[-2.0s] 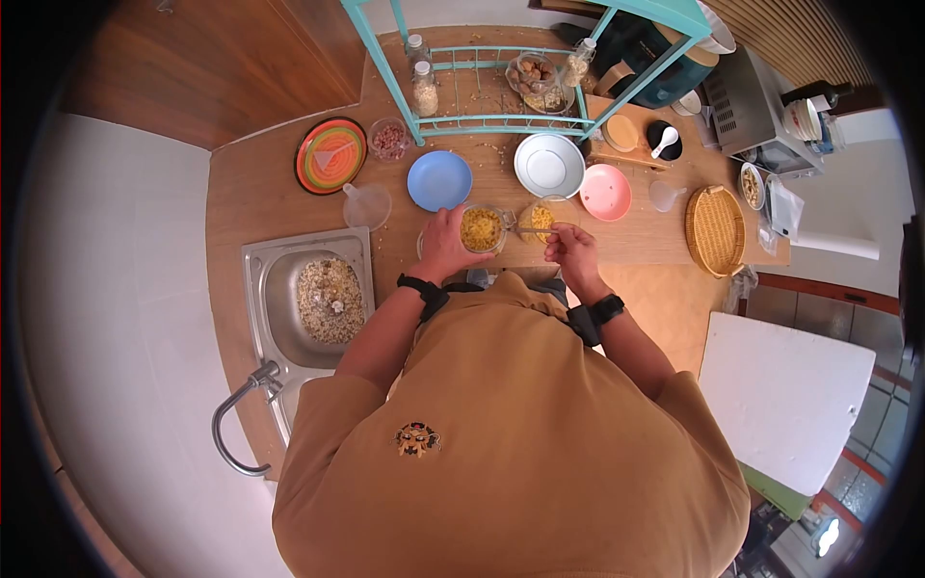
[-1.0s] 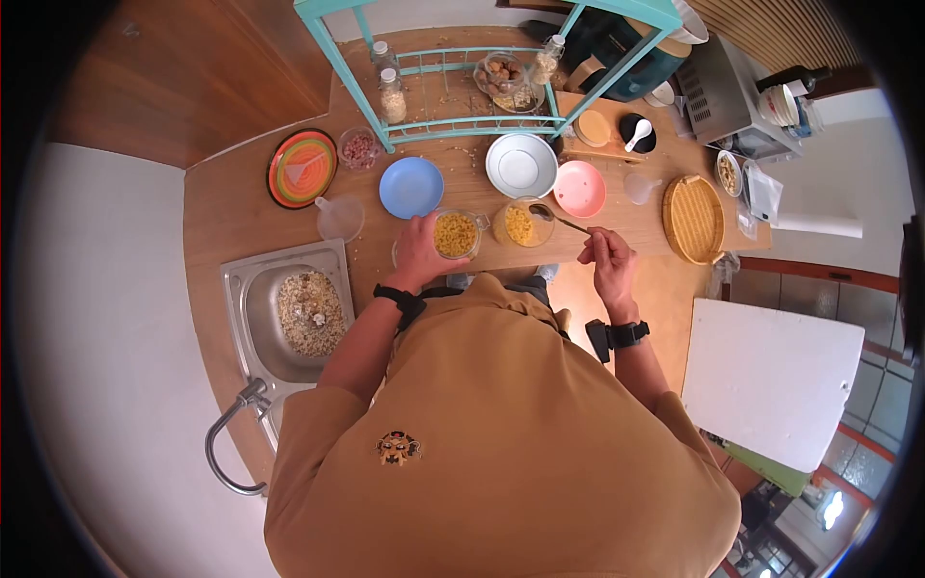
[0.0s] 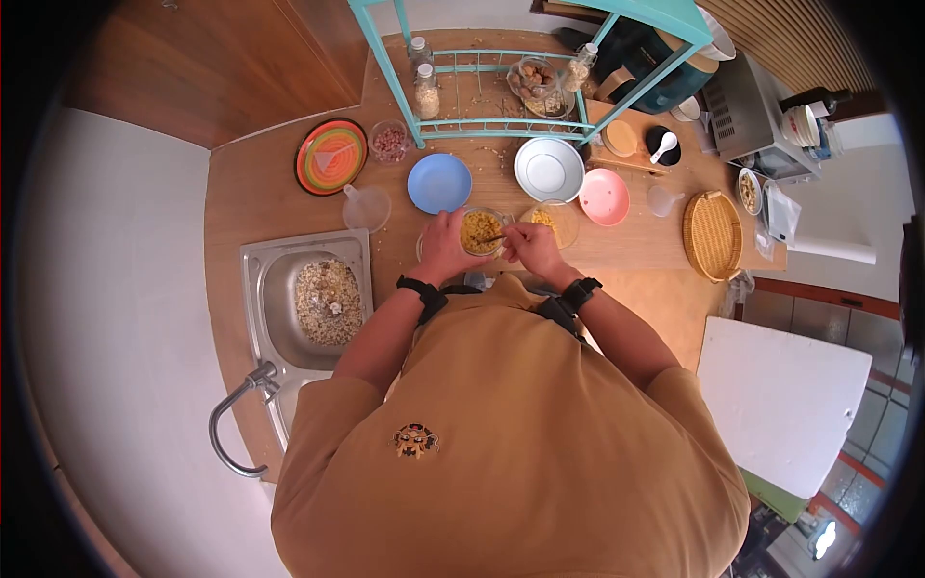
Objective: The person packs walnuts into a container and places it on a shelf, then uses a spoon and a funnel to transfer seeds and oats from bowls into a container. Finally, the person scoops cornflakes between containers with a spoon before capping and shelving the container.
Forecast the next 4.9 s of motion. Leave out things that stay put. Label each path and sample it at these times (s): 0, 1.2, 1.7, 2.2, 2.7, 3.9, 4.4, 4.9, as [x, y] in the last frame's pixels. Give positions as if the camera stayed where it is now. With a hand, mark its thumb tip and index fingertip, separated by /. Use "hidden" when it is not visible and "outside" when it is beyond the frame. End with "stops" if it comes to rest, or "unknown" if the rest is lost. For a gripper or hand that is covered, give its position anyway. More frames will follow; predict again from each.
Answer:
long metal spoon: [494, 238] [522, 231] [584, 224] [572, 217] [489, 227] [521, 232] [582, 223] [574, 219]
right hand: [508, 231]/[503, 238] [571, 229]/[561, 231] [634, 237]/[624, 234] [618, 237]/[609, 234] [503, 225]/[501, 225] [568, 229]/[559, 229] [633, 236]/[623, 234] [614, 238]/[605, 237]

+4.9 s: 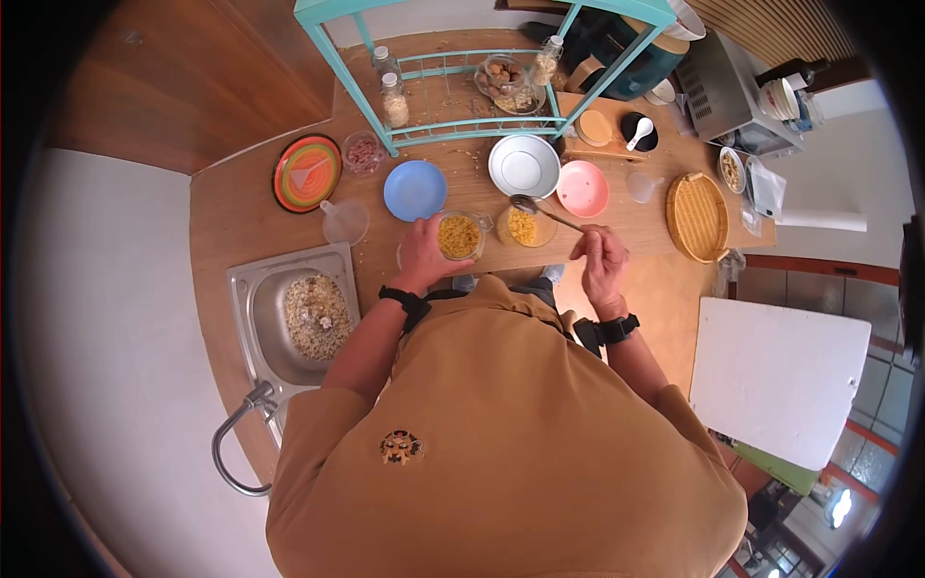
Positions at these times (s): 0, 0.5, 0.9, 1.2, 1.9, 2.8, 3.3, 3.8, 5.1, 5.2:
long metal spoon: [548, 215] [466, 238] [473, 240] [484, 238] [499, 233] [559, 219] [473, 232] [475, 241] [512, 228] [523, 226]
right hand: [589, 232]/[581, 231] [479, 244]/[476, 243] [491, 232]/[483, 237] [507, 229]/[496, 233] [544, 225]/[534, 227] [595, 241]/[589, 238] [483, 232]/[479, 229] [493, 233]/[486, 241] [562, 225]/[551, 227] [576, 225]/[565, 226]

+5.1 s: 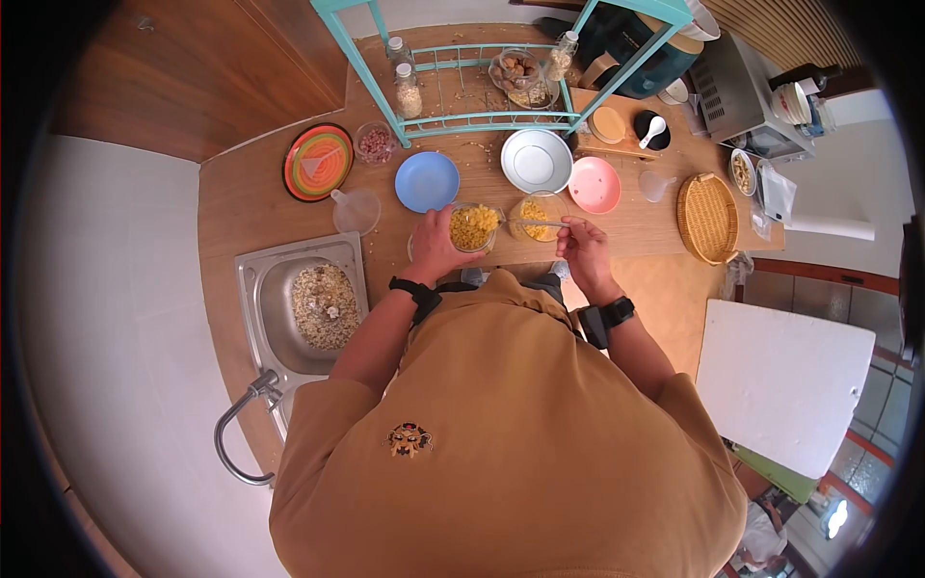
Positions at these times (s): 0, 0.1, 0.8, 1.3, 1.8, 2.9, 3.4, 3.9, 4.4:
long metal spoon: [525, 221] [535, 219] [570, 207] [476, 227] [489, 230] [565, 219] [571, 210] [469, 220] [477, 236]
right hand: [575, 220]/[563, 221] [589, 221]/[577, 221] [616, 230]/[606, 227] [487, 225]/[482, 221] [511, 222]/[503, 226] [619, 230]/[606, 228] [614, 234]/[604, 230] [486, 227]/[483, 225] [495, 225]/[491, 232]

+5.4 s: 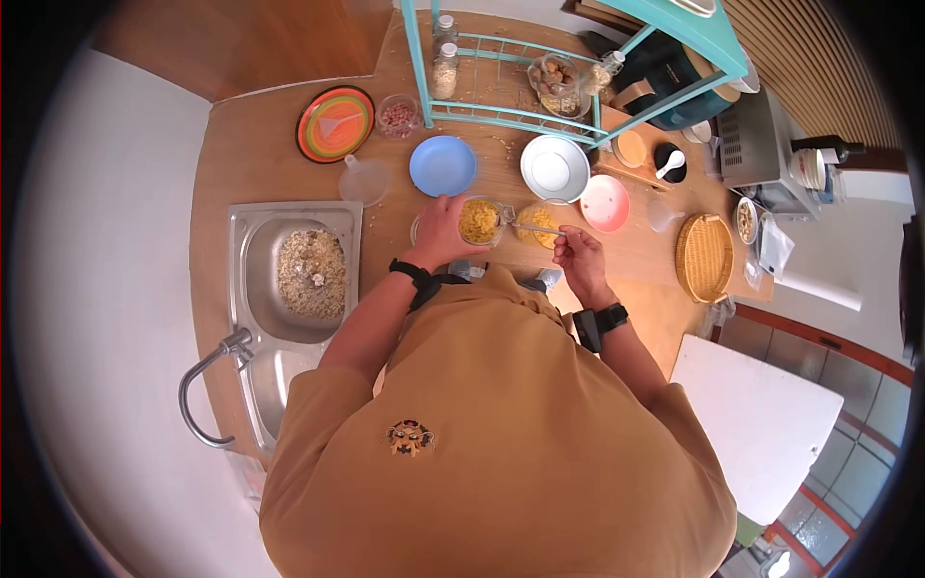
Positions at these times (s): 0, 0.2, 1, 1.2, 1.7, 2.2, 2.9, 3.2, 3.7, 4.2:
long metal spoon: [520, 227] [550, 225] [511, 217] [491, 214] [488, 227] [508, 227] [538, 226] [587, 229] [557, 222] [507, 222]
right hand: [571, 230]/[561, 230] [601, 238]/[592, 237] [554, 228]/[548, 228] [505, 220]/[502, 216] [513, 218]/[505, 220] [542, 222]/[534, 226] [587, 234]/[577, 233] [632, 247]/[622, 244] [596, 247]/[586, 244] [531, 231]/[525, 229]

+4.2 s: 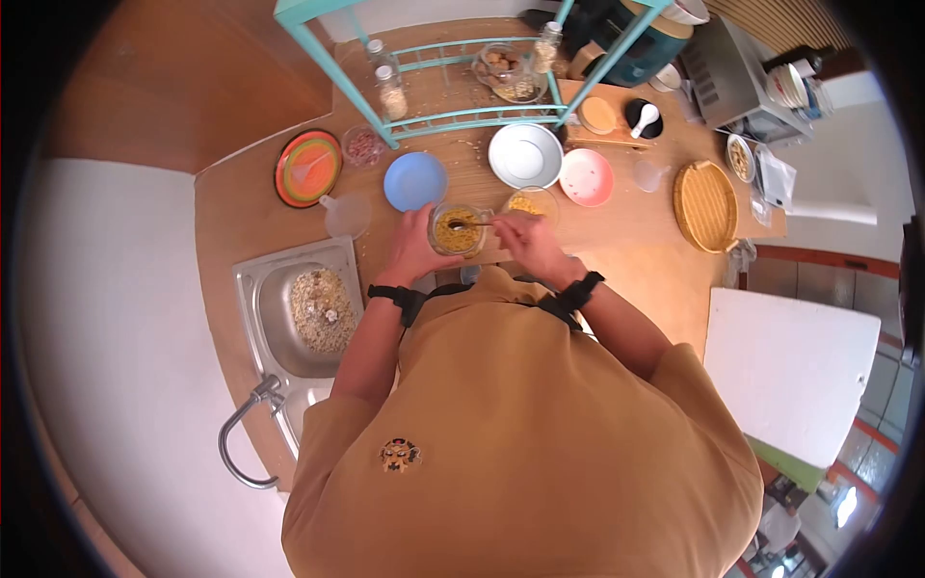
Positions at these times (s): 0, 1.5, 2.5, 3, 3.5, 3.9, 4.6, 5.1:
long metal spoon: [474, 224] [476, 232] [504, 228] [537, 219] [567, 206] [479, 216] [480, 230] [498, 223]
left hand: [458, 257]/[432, 203] [459, 262]/[441, 207] [471, 249]/[452, 197] [474, 245]/[455, 193] [472, 246]/[456, 194] [470, 252]/[452, 198] [469, 250]/[448, 198] [469, 245]/[444, 194]
right hand: [499, 227]/[495, 226] [484, 221]/[488, 226] [543, 224]/[533, 226] [590, 226]/[581, 225] [606, 228]/[598, 225] [497, 233]/[488, 223] [505, 221]/[497, 227] [535, 218]/[527, 220]

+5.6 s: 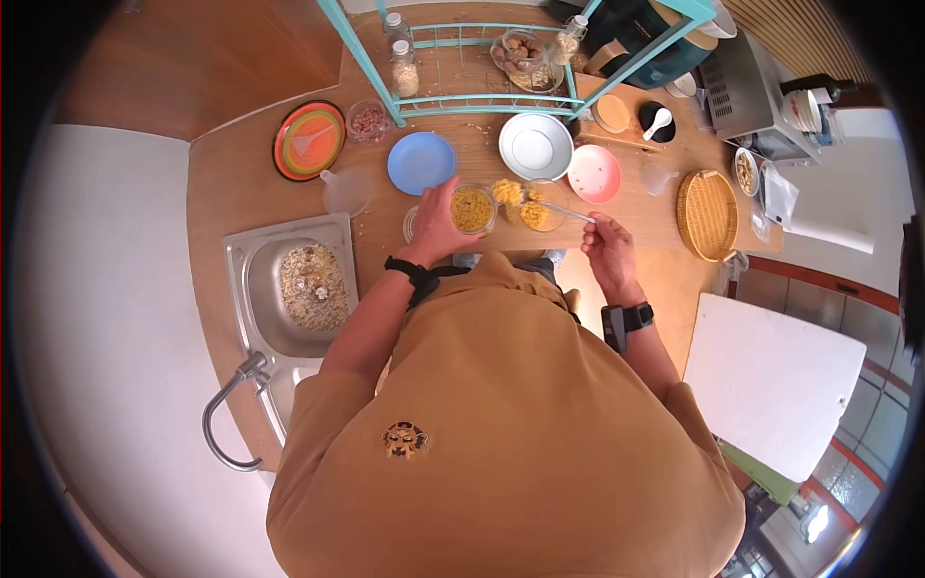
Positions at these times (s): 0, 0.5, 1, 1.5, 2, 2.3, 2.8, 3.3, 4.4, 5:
long metal spoon: [549, 207] [581, 202] [490, 202] [483, 216] [498, 219] [506, 219] [540, 213] [580, 210] [482, 218] [500, 221]
right hand: [601, 218]/[591, 216] [621, 233]/[613, 228] [500, 231]/[495, 219] [500, 215]/[495, 219] [530, 219]/[519, 217] [546, 221]/[535, 221] [590, 226]/[579, 224] [615, 241]/[608, 236] [504, 219]/[494, 218] [541, 230]/[532, 227]

